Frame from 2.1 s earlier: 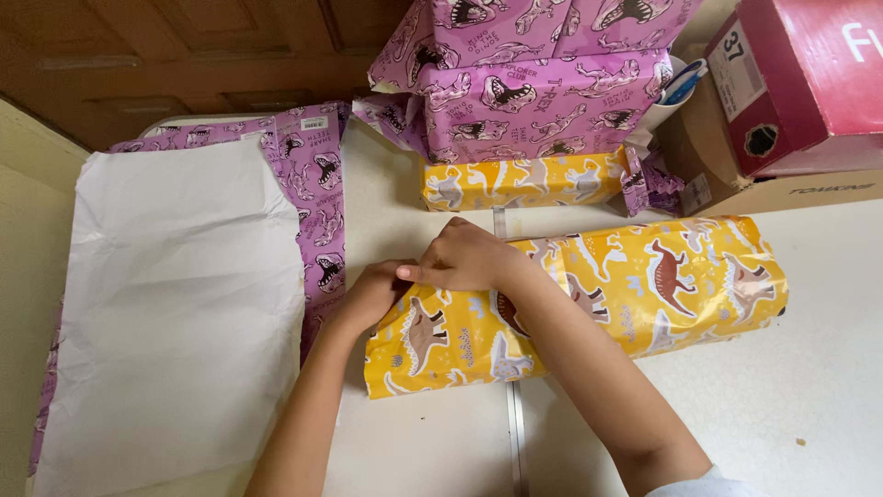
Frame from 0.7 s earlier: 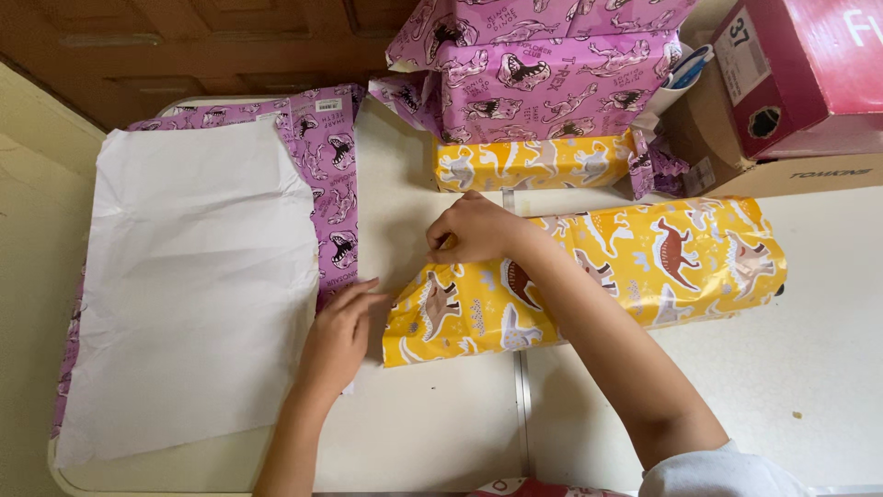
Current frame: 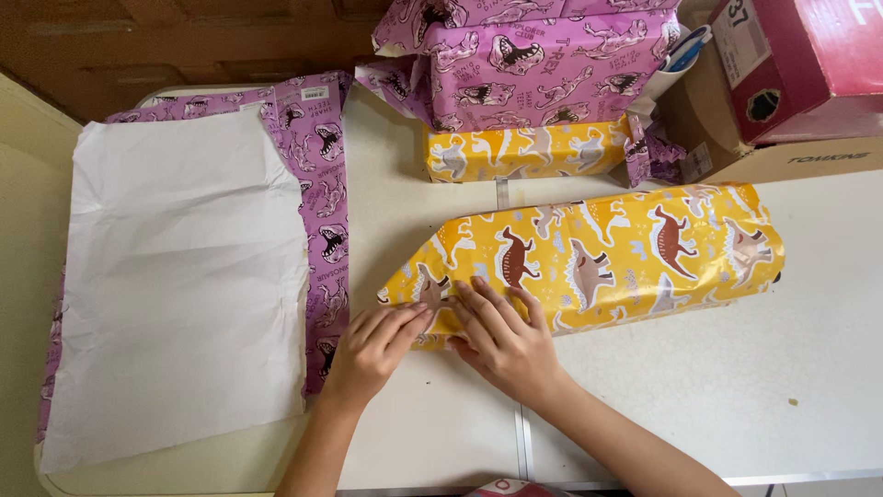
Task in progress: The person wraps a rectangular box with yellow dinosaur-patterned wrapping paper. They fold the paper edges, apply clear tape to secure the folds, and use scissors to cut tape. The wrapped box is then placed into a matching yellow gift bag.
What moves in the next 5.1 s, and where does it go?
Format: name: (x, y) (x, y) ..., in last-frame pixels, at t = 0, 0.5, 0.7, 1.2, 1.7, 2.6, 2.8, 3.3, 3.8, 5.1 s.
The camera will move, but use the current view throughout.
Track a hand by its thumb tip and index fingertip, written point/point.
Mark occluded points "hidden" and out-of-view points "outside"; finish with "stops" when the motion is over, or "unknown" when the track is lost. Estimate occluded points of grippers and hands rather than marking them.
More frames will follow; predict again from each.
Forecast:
long box in yellow dinosaur wrapping paper: (590, 262) (593, 265) (590, 267) (581, 274) (583, 271) (592, 275) (594, 276) (592, 274) (592, 269) (591, 280)
left hand: (412, 331)/(424, 310) (402, 332)/(399, 332) (396, 337)/(394, 334) (384, 351)/(387, 338) (374, 358)/(363, 356) (440, 305)/(427, 253) (441, 310)/(426, 256) (381, 316)/(372, 298) (411, 346)/(391, 317) (442, 301)/(427, 252)
right hand: (452, 341)/(456, 300) (460, 329)/(455, 309) (457, 331)/(452, 314) (454, 340)/(443, 317) (451, 336)/(439, 320) (463, 362)/(467, 332) (460, 380)/(467, 333) (457, 343)/(450, 317) (455, 323)/(465, 322) (482, 376)/(477, 324)

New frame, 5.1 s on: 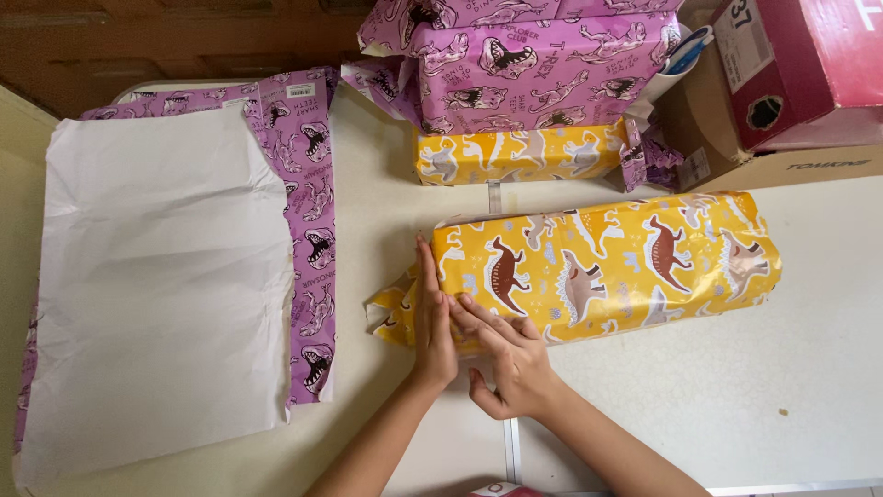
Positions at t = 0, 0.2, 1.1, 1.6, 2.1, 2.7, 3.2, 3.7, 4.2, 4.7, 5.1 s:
long box in yellow dinosaur wrapping paper: (589, 272) (590, 272) (589, 273) (593, 271) (593, 274) (600, 269) (607, 262) (607, 256) (612, 258) (630, 279) (604, 291)
left hand: (437, 293)/(422, 243) (434, 298)/(419, 244) (448, 256)/(435, 215) (455, 235)/(454, 224) (453, 240)/(454, 225) (413, 290)/(413, 278) (405, 281)/(404, 280) (414, 275)/(409, 274) (489, 336)/(492, 308) (475, 293)/(456, 250) (505, 231)/(499, 210)
right hand: (478, 369)/(472, 316) (484, 378)/(472, 322) (582, 303)/(591, 256) (556, 228)/(555, 201) (553, 233)/(542, 209) (559, 237)/(532, 208) (445, 269)/(460, 222) (449, 256)/(450, 220) (445, 246)/(457, 216) (498, 301)/(515, 191) (601, 365)/(565, 215)

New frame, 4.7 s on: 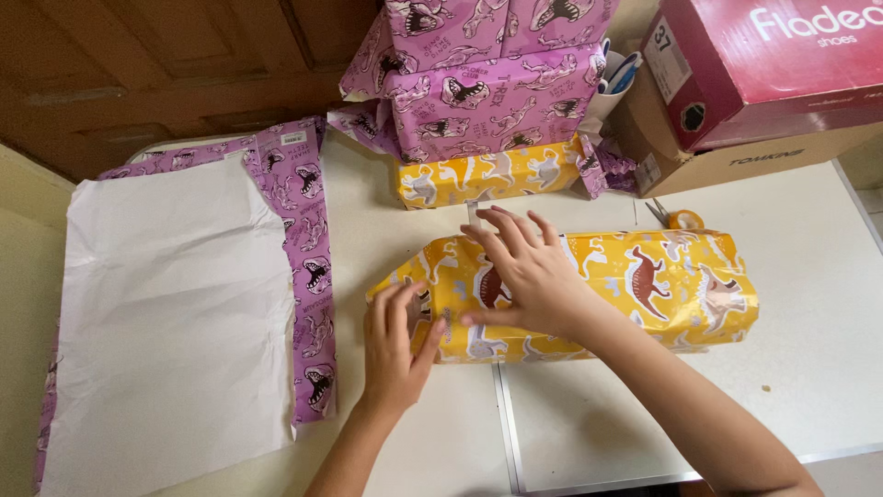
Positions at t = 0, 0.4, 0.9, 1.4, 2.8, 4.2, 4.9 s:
long box in yellow dinosaur wrapping paper: (577, 297) (562, 311) (544, 337) (496, 316) (338, 319) (396, 285) (397, 286)
left hand: (444, 323)/(424, 285) (469, 265)/(463, 247) (449, 333)/(435, 315) (403, 349)/(412, 296) (289, 365)/(312, 333) (378, 334)/(372, 331) (390, 330)/(324, 333)
right hand: (464, 328)/(469, 229) (568, 380)/(517, 246) (571, 395)/(506, 278) (546, 349)/(427, 313) (421, 314)/(405, 265) (590, 299)/(605, 256) (473, 358)/(495, 302)

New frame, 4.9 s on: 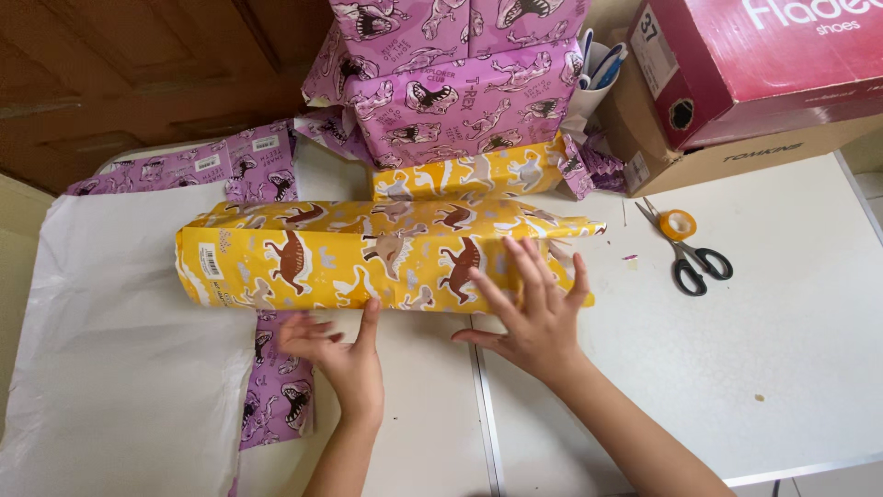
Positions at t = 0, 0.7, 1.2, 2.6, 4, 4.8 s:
long box in yellow dinosaur wrapping paper: (378, 257) (377, 286) (360, 294) (355, 324) (348, 329) (346, 327)
left hand: (373, 302)/(307, 307) (415, 323)/(422, 301) (515, 302)/(509, 248) (512, 270)/(514, 241) (508, 259)/(507, 251) (511, 260)/(513, 247)
right hand: (458, 328)/(477, 269) (555, 308)/(574, 289) (527, 267)/(536, 239) (548, 296)/(559, 236) (563, 277)/(557, 257) (540, 280)/(546, 249)

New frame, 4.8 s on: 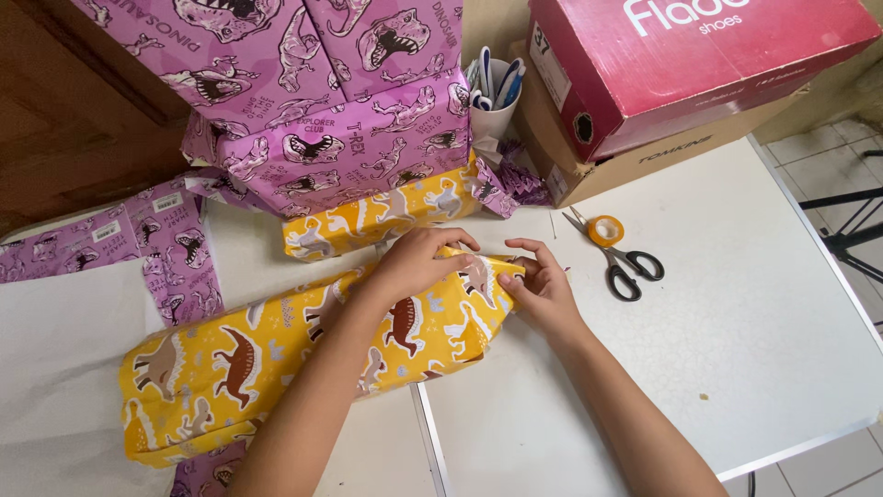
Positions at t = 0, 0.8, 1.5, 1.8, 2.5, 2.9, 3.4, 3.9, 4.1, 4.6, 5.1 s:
left hand: (471, 262)/(472, 248) (466, 268)/(475, 249) (474, 289)/(463, 285) (474, 292)/(457, 288) (480, 311)/(475, 304) (481, 303)/(476, 301) (476, 287)/(462, 280) (475, 284)/(455, 279) (475, 284)/(454, 278) (477, 287)/(457, 278) (480, 285)/(461, 282)
right hand: (502, 278)/(505, 245) (446, 354)/(475, 284) (446, 371)/(481, 292) (436, 402)/(471, 299) (445, 384)/(466, 294) (487, 356)/(474, 302) (495, 351)/(474, 297) (500, 335)/(511, 308) (496, 310)/(493, 299) (488, 280)/(488, 279) (490, 284)/(501, 256)

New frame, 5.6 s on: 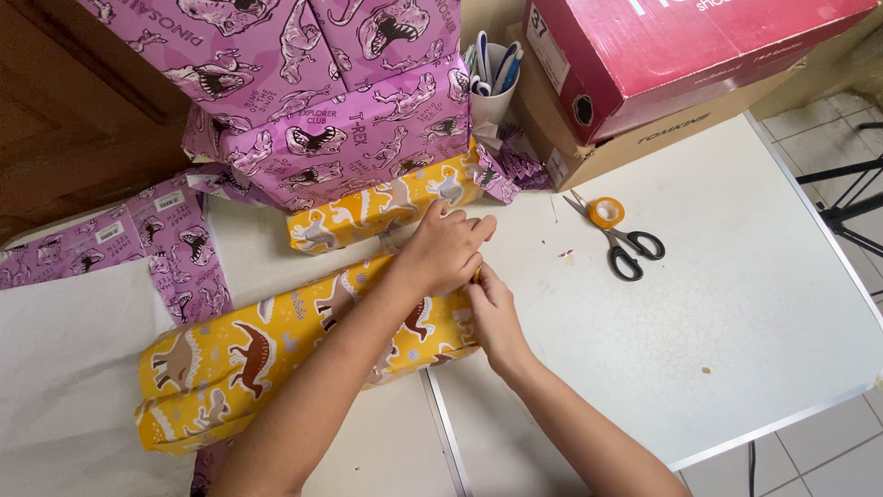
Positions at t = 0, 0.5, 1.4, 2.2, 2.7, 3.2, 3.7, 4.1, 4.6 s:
long box in yellow dinosaur wrapping paper: (312, 348) (300, 349) (314, 322) (301, 304) (286, 303) (305, 287) (299, 287) (292, 285) (291, 286)
left hand: (478, 254)/(483, 236) (444, 234)/(449, 222) (355, 344)/(273, 365) (297, 338)/(235, 297) (258, 351)/(233, 340) (379, 434)/(369, 422) (366, 425)/(368, 424) (362, 416)/(365, 412) (377, 408)/(364, 406)
right hand: (467, 283)/(457, 265) (445, 299)/(467, 248) (450, 307)/(461, 266) (455, 368)/(438, 339) (408, 407)/(386, 406) (431, 395)/(439, 401) (403, 399)/(426, 399) (396, 396)/(394, 389) (389, 396)/(400, 399)

